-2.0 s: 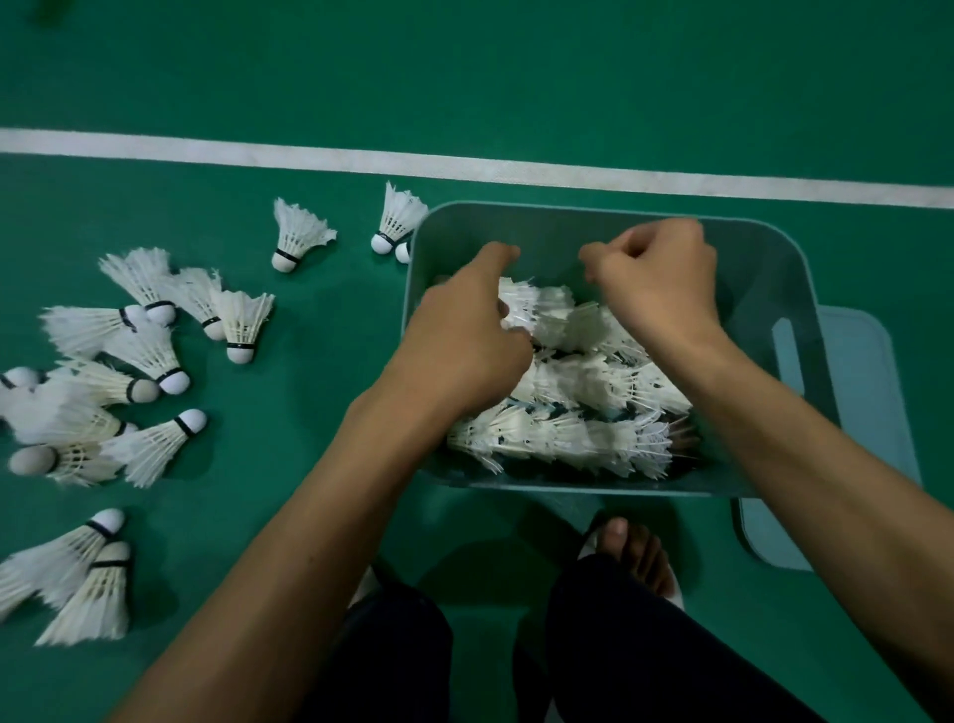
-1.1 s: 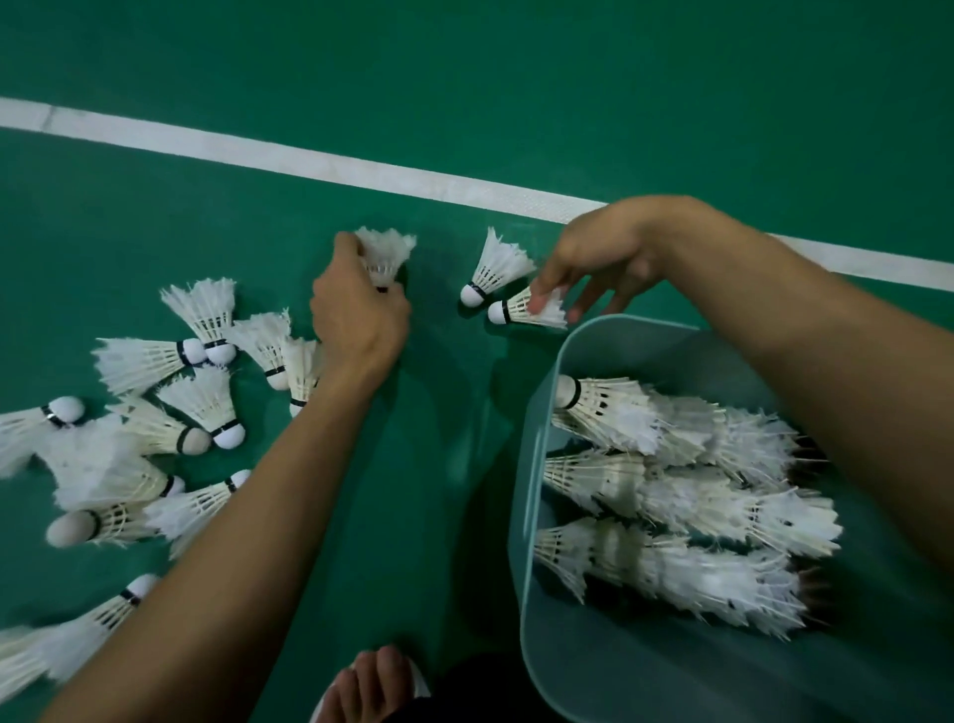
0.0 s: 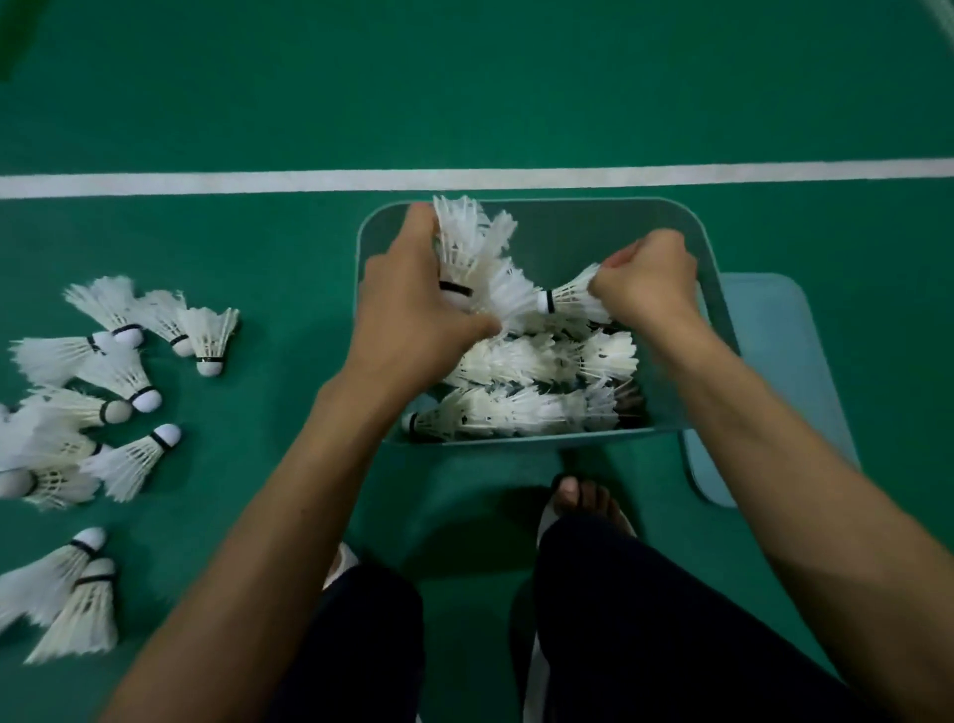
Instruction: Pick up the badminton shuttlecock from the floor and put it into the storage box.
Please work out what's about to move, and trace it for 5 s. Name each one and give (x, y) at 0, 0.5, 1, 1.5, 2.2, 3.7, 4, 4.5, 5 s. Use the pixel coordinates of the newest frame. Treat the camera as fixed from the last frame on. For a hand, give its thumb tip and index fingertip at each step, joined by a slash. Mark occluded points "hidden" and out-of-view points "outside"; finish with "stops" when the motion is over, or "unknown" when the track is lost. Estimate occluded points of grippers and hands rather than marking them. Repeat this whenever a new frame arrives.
white feather shuttlecock: (462, 250) (493, 318) (535, 313) (513, 350) (554, 320) (547, 288) (547, 288) hidden hidden
white feather shuttlecock: (504, 291) (526, 358) (562, 367) (575, 296) hidden (521, 289) (521, 289) hidden hidden
white feather shuttlecock: (575, 298) (519, 284) (521, 289) (521, 289) (521, 289) (521, 289) hidden hidden hidden
white feather shuttlecock: (134, 459) (134, 459) (134, 459) (134, 459) (134, 459) (134, 459) (134, 459) (134, 459) (160, 449)
left hand: (500, 328)/(447, 261) (521, 390)/(482, 336) (601, 354)/(525, 322) (536, 386)/(492, 330) (581, 358)/(541, 316) (447, 320)/(437, 270) (433, 285)/(425, 233) (184, 405)/(161, 376) (150, 451)/(138, 441)
right hand: (613, 281)/(607, 278) (529, 266)/(550, 263) (563, 348)/(571, 356) (604, 281)/(606, 288) (545, 335)/(568, 350) (597, 257)/(595, 273) (539, 222)/(530, 233) (163, 318)/(198, 317) (185, 378)/(179, 339)

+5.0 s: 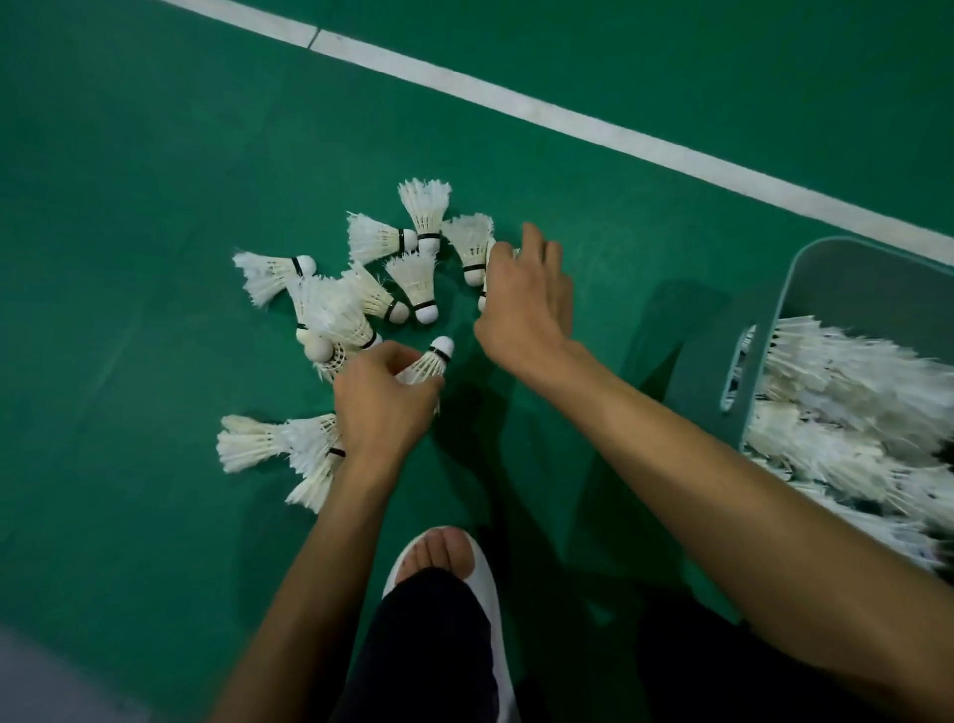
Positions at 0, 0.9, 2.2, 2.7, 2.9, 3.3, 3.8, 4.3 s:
white feather shuttlecock: (489, 283) (642, 235) outside outside stops
white feather shuttlecock: (425, 365) (495, 286) (847, 472) (931, 431) (934, 421) (949, 424) outside outside
white feather shuttlecock: (416, 283) (463, 243) (876, 414) (936, 370) (942, 362) (920, 334) (868, 440) (824, 433)
left hand: (436, 372)/(425, 355) (524, 292)/(501, 284) (910, 499)/(868, 484) outside outside outside (885, 484)/(860, 505) (808, 455)/(812, 431)
right hand: (493, 318)/(499, 277) (699, 227)/(667, 219) outside outside outside outside outside outside

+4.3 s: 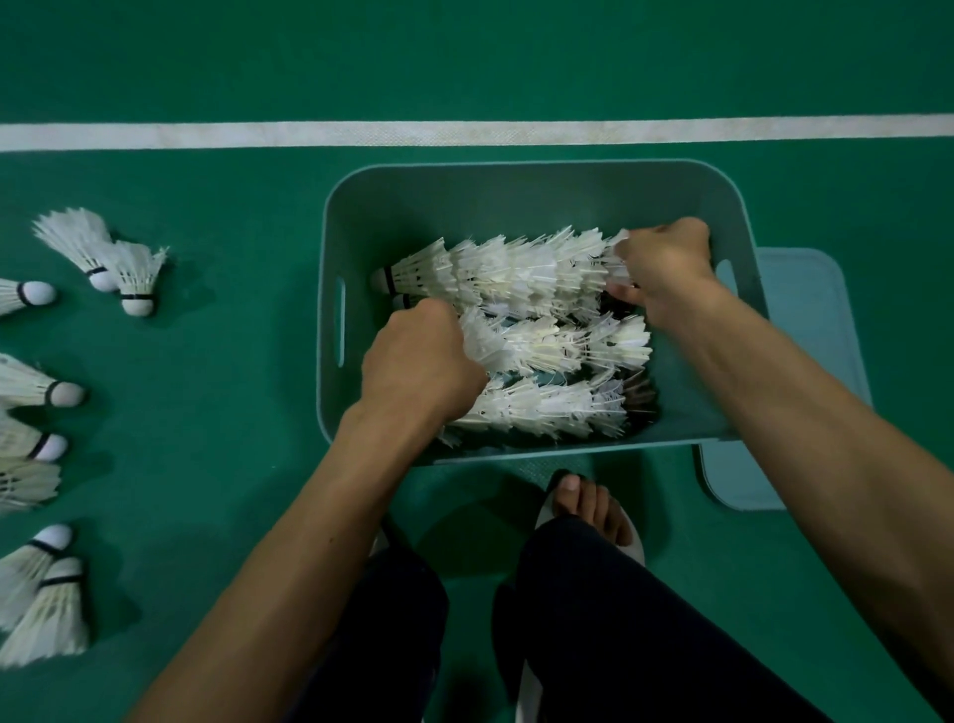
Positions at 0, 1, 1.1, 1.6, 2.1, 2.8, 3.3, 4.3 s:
white feather shuttlecock: (480, 337) (409, 323) (406, 327) (403, 325) (395, 318) hidden hidden hidden
white feather shuttlecock: (49, 614) (49, 614) (49, 614) (49, 614) (49, 614) (49, 614) (49, 614) (79, 594)
white feather shuttlecock: (27, 568) (27, 568) (27, 568) (27, 568) (27, 568) (27, 568) (24, 573) (59, 475)
white feather shuttlecock: (27, 483) (27, 483) (27, 483) (27, 483) (27, 483) (27, 483) (27, 483) (10, 470)
left hand: (455, 365)/(454, 342) (438, 388)/(431, 322) (430, 393)/(417, 328) (432, 389)/(412, 289) (418, 381)/(408, 283) (188, 377)/(186, 378) (32, 603)/outside (59, 488)/(8, 492)
right hand: (627, 246)/(626, 244) (458, 320)/(457, 338) (451, 325)/(450, 333) (445, 319)/(440, 329) (447, 312)/(453, 320) (169, 290)/(185, 310) (65, 623)/(83, 546) (141, 669)/(102, 612)

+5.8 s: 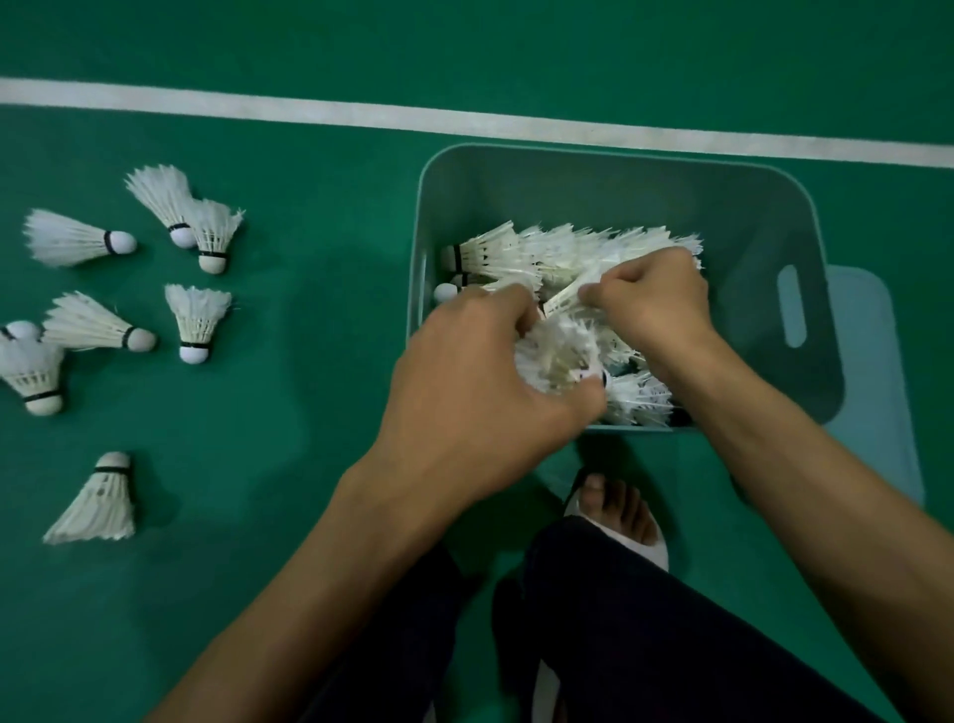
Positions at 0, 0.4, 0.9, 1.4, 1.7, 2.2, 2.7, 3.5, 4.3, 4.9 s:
white feather shuttlecock: (574, 295) (529, 307) (526, 299) (529, 297) (529, 297) (529, 297) hidden hidden hidden hidden
white feather shuttlecock: (566, 362) (569, 374) (574, 373) (580, 353) (617, 334) (563, 308) (552, 308) (552, 308) hidden hidden
white feather shuttlecock: (540, 355) (555, 361) (554, 351) (545, 380) (541, 396) (557, 385) (574, 374) (609, 311) (569, 330) hidden
left hand: (610, 379)/(545, 358) (601, 393)/(548, 380) (615, 382)/(531, 380) (611, 301)/(574, 347) (607, 312)/(568, 365) (587, 362)/(538, 361) (587, 349)/(578, 356) (506, 347)/(504, 274) (491, 297)/(490, 248) (137, 510)/(43, 513)
right hand: (591, 297)/(595, 314) (551, 299)/(554, 304) (562, 287)/(562, 302) (586, 377)/(560, 301) (621, 325)/(639, 331) (577, 297)/(578, 303) (637, 311)/(637, 356) (630, 300)/(638, 301) (585, 228)/(583, 246) (188, 382)/(193, 369)

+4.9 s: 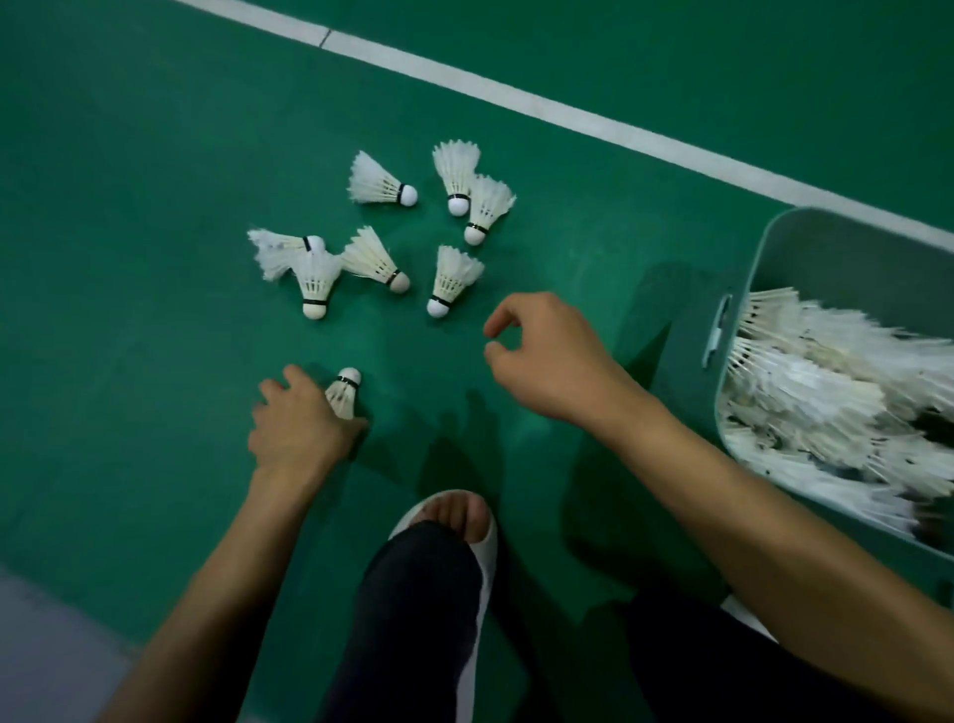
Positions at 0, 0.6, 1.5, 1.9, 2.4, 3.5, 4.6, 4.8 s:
white feather shuttlecock: (452, 279) (488, 285) outside (912, 433) (862, 422) outside hidden hidden
white feather shuttlecock: (343, 394) (416, 270) outside (925, 377) (935, 387) (953, 408) outside outside
white feather shuttlecock: (374, 259) (388, 247) (949, 304) (890, 309) (905, 320) outside outside outside
left hand: (368, 425)/(303, 398) (432, 285)/(365, 241) outside/(934, 340) (900, 395)/(881, 342) (920, 410)/(892, 357) (939, 424)/(899, 390) outside outside/(921, 409)
right hand: (491, 342)/(488, 331) (487, 252)/(481, 250) outside outside (896, 419)/(878, 401) outside outside outside

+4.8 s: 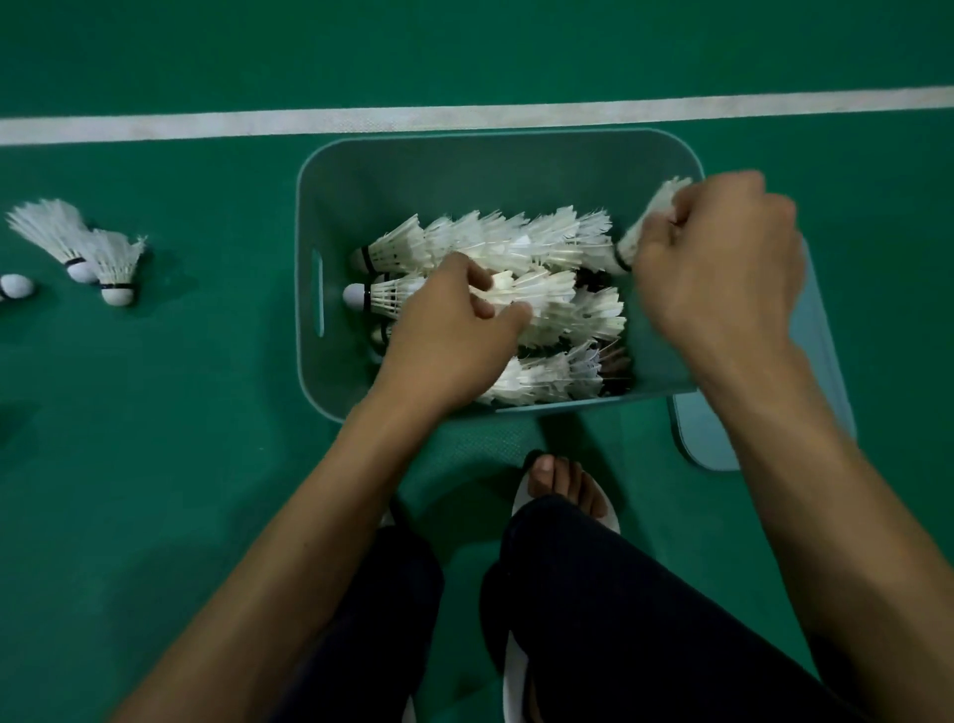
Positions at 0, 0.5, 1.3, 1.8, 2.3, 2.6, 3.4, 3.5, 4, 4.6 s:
white feather shuttlecock: (651, 227) (575, 297) (538, 293) hidden hidden hidden hidden hidden hidden hidden
white feather shuttlecock: (116, 267) (116, 267) (116, 267) (116, 267) (152, 293) (150, 267) (241, 180) (208, 185) (357, 141) (418, 374)
white feather shuttlecock: outside outside outside outside outside outside (33, 316) (79, 310) (113, 186) (362, 187)
white feather shuttlecock: hidden hidden outside outside outside outside (7, 310) (31, 299) (242, 205) (418, 247)
left hand: (528, 295)/(496, 285) (475, 334)/(451, 273) (387, 228)/(381, 202) (34, 360)/(3, 355) outside outside (84, 329)/(31, 335) (117, 319)/(80, 328) (186, 185)/(167, 191) (409, 197)/(407, 215)
right hand: (661, 216)/(668, 245) (584, 283)/(578, 279) (479, 143)/(471, 182) (55, 219)/(79, 237) (48, 276)/(66, 272) (29, 238)/(52, 246) (172, 106)/(153, 122) (149, 122)/(129, 137) (366, 110)/(328, 91) (415, 361)/(419, 366)

